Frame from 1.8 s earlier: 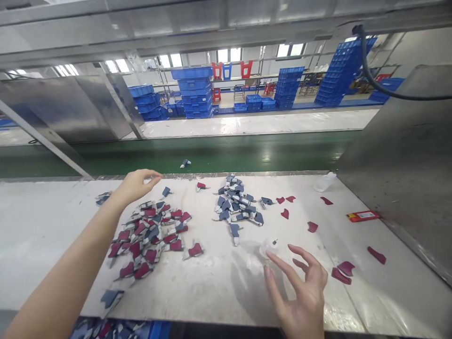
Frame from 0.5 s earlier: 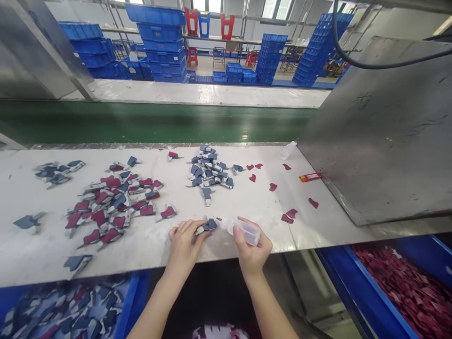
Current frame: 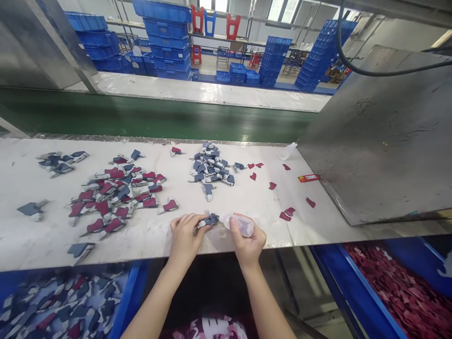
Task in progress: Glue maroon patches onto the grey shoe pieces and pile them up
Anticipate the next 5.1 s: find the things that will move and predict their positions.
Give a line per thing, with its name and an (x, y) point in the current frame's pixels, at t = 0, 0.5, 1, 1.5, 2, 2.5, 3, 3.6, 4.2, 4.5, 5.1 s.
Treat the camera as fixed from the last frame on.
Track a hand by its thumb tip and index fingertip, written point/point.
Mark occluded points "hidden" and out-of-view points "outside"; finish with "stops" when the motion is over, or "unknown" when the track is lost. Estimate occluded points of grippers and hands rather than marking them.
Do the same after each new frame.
clear plastic glue bottle: (241, 225) (241, 225) (244, 228) (238, 231) (235, 229) (244, 229) (235, 203) (232, 201) stops
grey shoe piece: (209, 220) (210, 221) (210, 221) (209, 220) (209, 221) (211, 220) (208, 218) (202, 214) (217, 230) (217, 237) (219, 239)
maroon patch: (290, 211) (290, 211) (290, 211) (290, 211) (290, 211) (290, 211) (290, 211) (291, 207) (226, 234) (217, 239) (218, 242)
left hand: (208, 224)/(209, 220) (208, 223)/(209, 220) (209, 223)/(209, 220) (207, 223)/(209, 219) (206, 224)/(210, 219) (209, 223)/(210, 219) (210, 222)/(207, 216) (202, 220)/(200, 212) (216, 238)/(212, 224) (217, 243)/(216, 231) (218, 253)/(218, 235)
right hand: (231, 220)/(233, 217) (232, 220)/(233, 217) (237, 223)/(236, 221) (229, 226)/(230, 222) (227, 225)/(227, 221) (239, 223)/(237, 223) (229, 205)/(244, 202) (287, 204)/(290, 207) (231, 235)/(233, 233) (225, 237)/(225, 236) (224, 242)/(225, 245)

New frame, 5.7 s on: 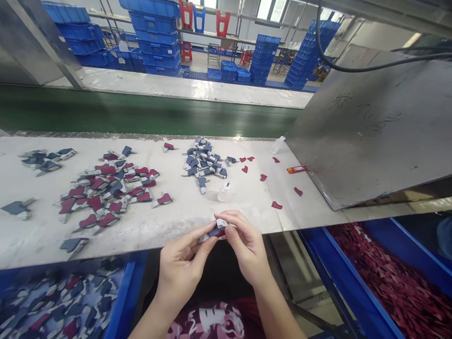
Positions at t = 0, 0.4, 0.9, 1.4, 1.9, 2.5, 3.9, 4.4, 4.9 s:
clear plastic glue bottle: (224, 193) (224, 193) (224, 193) (224, 193) (224, 193) (224, 193) hidden (242, 206) (240, 206)
grey shoe piece: (216, 229) (219, 231) (213, 226) (208, 219) (203, 216) hidden hidden hidden hidden
maroon patch: (220, 234) (216, 228) (212, 222) (209, 217) (204, 213) hidden hidden hidden hidden
grey shoe piece: hidden hidden hidden (277, 122) (277, 122) (277, 122) (251, 124) (213, 199) (212, 199)
left hand: (215, 239)/(215, 225) (219, 240)/(219, 226) (213, 235)/(212, 219) (206, 222)/(206, 213) (206, 220)/(204, 211) (133, 158)/(129, 160) (234, 140)/(232, 138) (205, 213)/(206, 210) (204, 213)/(207, 209)
right hand: (226, 225)/(214, 218) (232, 229)/(219, 225) (220, 225)/(212, 220) (218, 210)/(207, 220) (209, 215)/(202, 210) (241, 196)/(236, 189) unknown

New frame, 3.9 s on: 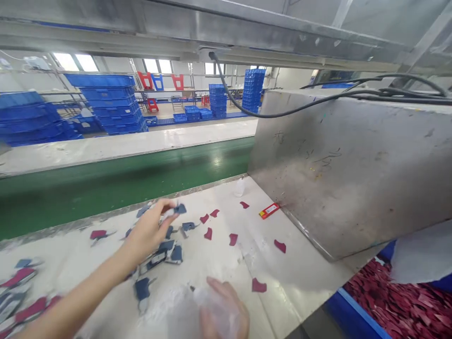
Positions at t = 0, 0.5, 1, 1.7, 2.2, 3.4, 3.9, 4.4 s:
clear plastic glue bottle: hidden outside outside outside outside outside (180, 306) (179, 306)
grey shoe piece: (177, 209) outside outside outside outside outside outside outside
maroon patch: (258, 286) (258, 286) (258, 286) (258, 286) (258, 286) (258, 286) (258, 286) (240, 322)
left hand: (179, 214)/(179, 209) outside outside outside outside outside outside outside

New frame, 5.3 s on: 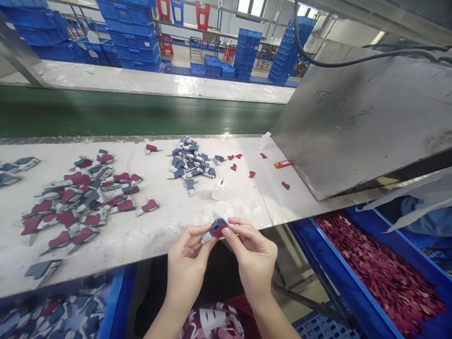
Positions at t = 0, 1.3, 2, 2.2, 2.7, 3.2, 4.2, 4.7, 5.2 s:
clear plastic glue bottle: (218, 190) (218, 190) (218, 190) (218, 190) (218, 190) (218, 190) (218, 190) (238, 215) (233, 219)
grey shoe piece: (217, 227) (222, 231) (215, 229) (218, 226) (212, 229) (207, 230) hidden hidden hidden
maroon patch: (220, 233) (225, 237) (219, 232) (218, 230) (214, 227) (208, 232) hidden hidden hidden
grey shoe piece: (190, 185) (190, 185) (190, 185) (190, 185) (190, 185) (190, 185) (190, 185) (199, 221) (201, 215)
left hand: (217, 235)/(212, 230) (222, 240)/(218, 226) (219, 237)/(217, 225) (218, 239)/(217, 226) (211, 233)/(212, 225) (212, 238)/(208, 225) (193, 194)/(183, 182) (194, 210)/(196, 214) (199, 218)/(197, 216)
right hand: (224, 232)/(227, 228) (230, 227)/(220, 223) (224, 227)/(217, 221) (220, 226)/(217, 223) (224, 223)/(211, 219) (215, 234)/(206, 217) (210, 206)/(212, 186) (228, 212)/(233, 202) (225, 215)/(225, 211)

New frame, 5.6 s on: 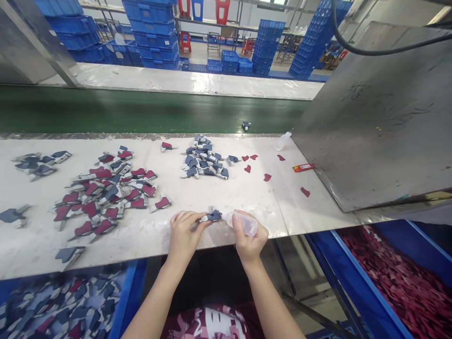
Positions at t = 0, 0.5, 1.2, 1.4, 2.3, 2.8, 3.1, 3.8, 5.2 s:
clear plastic glue bottle: (244, 222) (249, 226) (239, 224) (236, 223) (243, 198) (231, 195) stops
maroon patch: (267, 177) (267, 177) (267, 177) (267, 177) (267, 177) (267, 177) (267, 174) (257, 201) (217, 228)
grey shoe piece: (246, 125) (246, 125) (246, 125) (246, 125) (246, 125) (197, 119) (195, 119) (203, 184) (203, 184)
left hand: (209, 219)/(207, 217) (209, 219)/(207, 217) (208, 220)/(209, 217) (208, 220)/(209, 218) (197, 179)/(197, 168) (200, 127)/(192, 123) (196, 125)/(193, 120) (196, 190)/(193, 180) (212, 233)/(209, 222)
right hand: (234, 217)/(235, 213) (243, 219)/(241, 216) (231, 219)/(231, 215) (230, 219)/(229, 216) (238, 197)/(251, 197) (255, 180)/(259, 175) (264, 174)/(265, 173) (259, 204)/(259, 206) (220, 234)/(218, 231)

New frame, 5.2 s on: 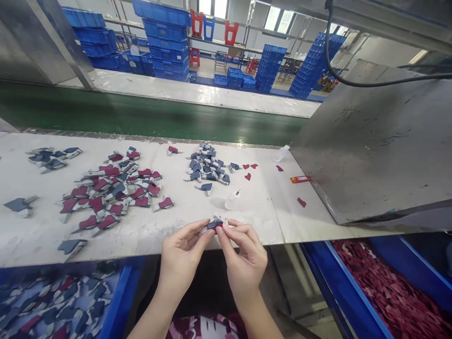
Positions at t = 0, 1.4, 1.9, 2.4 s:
grey shoe piece: (213, 225) (217, 235) (222, 241) (222, 239)
maroon patch: (219, 227) (226, 239) (226, 247) hidden
left hand: (214, 232)/(211, 222) (215, 244)/(219, 233) (218, 251)/(224, 239) (215, 247)/(221, 238)
right hand: (221, 233)/(220, 230) (227, 238)/(221, 220) (231, 243)/(224, 225) (227, 239)/(221, 228)

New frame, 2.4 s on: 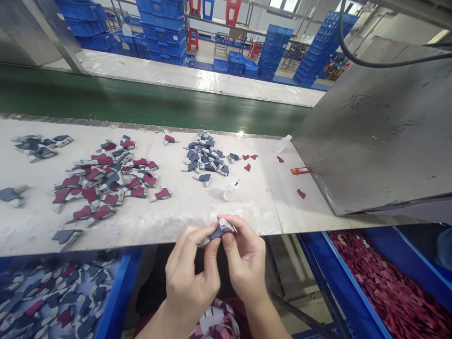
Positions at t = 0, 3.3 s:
grey shoe piece: (219, 230) (165, 202)
left hand: (212, 238)/(218, 229) (174, 202)/(166, 201)
right hand: (225, 230)/(218, 219) (422, 265)/(443, 269)

